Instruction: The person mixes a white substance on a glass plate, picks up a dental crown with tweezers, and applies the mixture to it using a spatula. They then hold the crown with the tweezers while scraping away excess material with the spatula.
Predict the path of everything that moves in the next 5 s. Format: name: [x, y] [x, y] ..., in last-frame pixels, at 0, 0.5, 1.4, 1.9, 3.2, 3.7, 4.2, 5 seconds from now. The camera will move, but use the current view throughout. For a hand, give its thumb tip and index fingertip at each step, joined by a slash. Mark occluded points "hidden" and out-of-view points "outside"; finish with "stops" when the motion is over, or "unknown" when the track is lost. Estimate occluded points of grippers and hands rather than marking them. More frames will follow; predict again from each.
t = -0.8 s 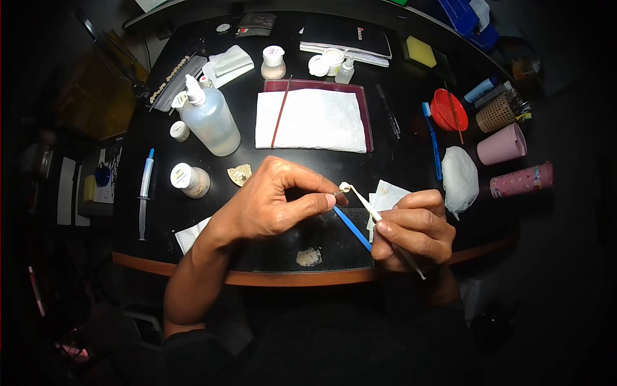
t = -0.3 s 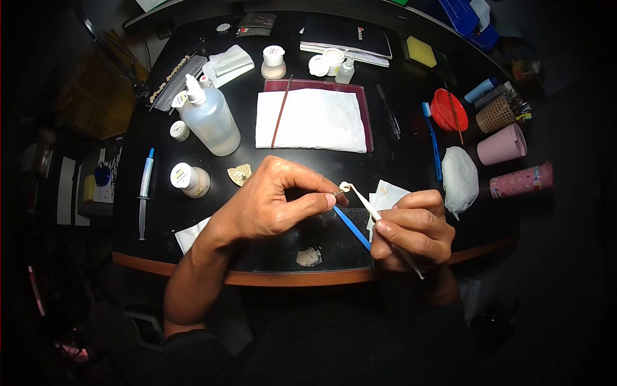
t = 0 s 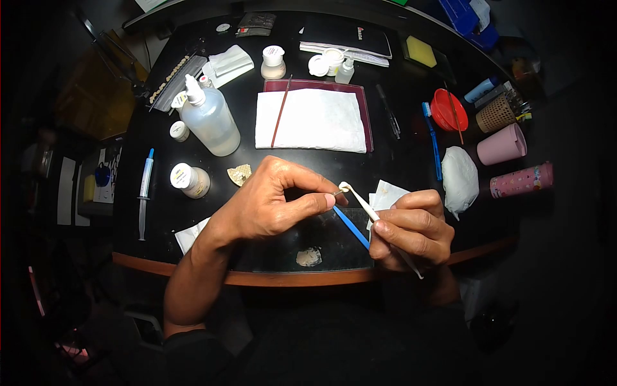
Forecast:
white dental crown on thin metal holder: [343, 187] [343, 185] [338, 166] [339, 167] [343, 185] stops
white double-ended dental spatula: [383, 227] [385, 228] [341, 270] [342, 272] [384, 233] [381, 230] stops
blue plastic spatula: [354, 230] [355, 232] [338, 220] [338, 221] [355, 232] stops
left hand: [329, 201]/[339, 198] [329, 198]/[339, 198] [325, 180]/[330, 179] [322, 183]/[332, 181] [328, 200]/[338, 197] stops
right hand: [370, 226]/[373, 226] [374, 228]/[377, 229] [323, 267]/[341, 266] [327, 270]/[334, 266] [371, 236]/[381, 232] [367, 231]/[376, 225] [368, 229]/[373, 224] [362, 231]/[371, 224]

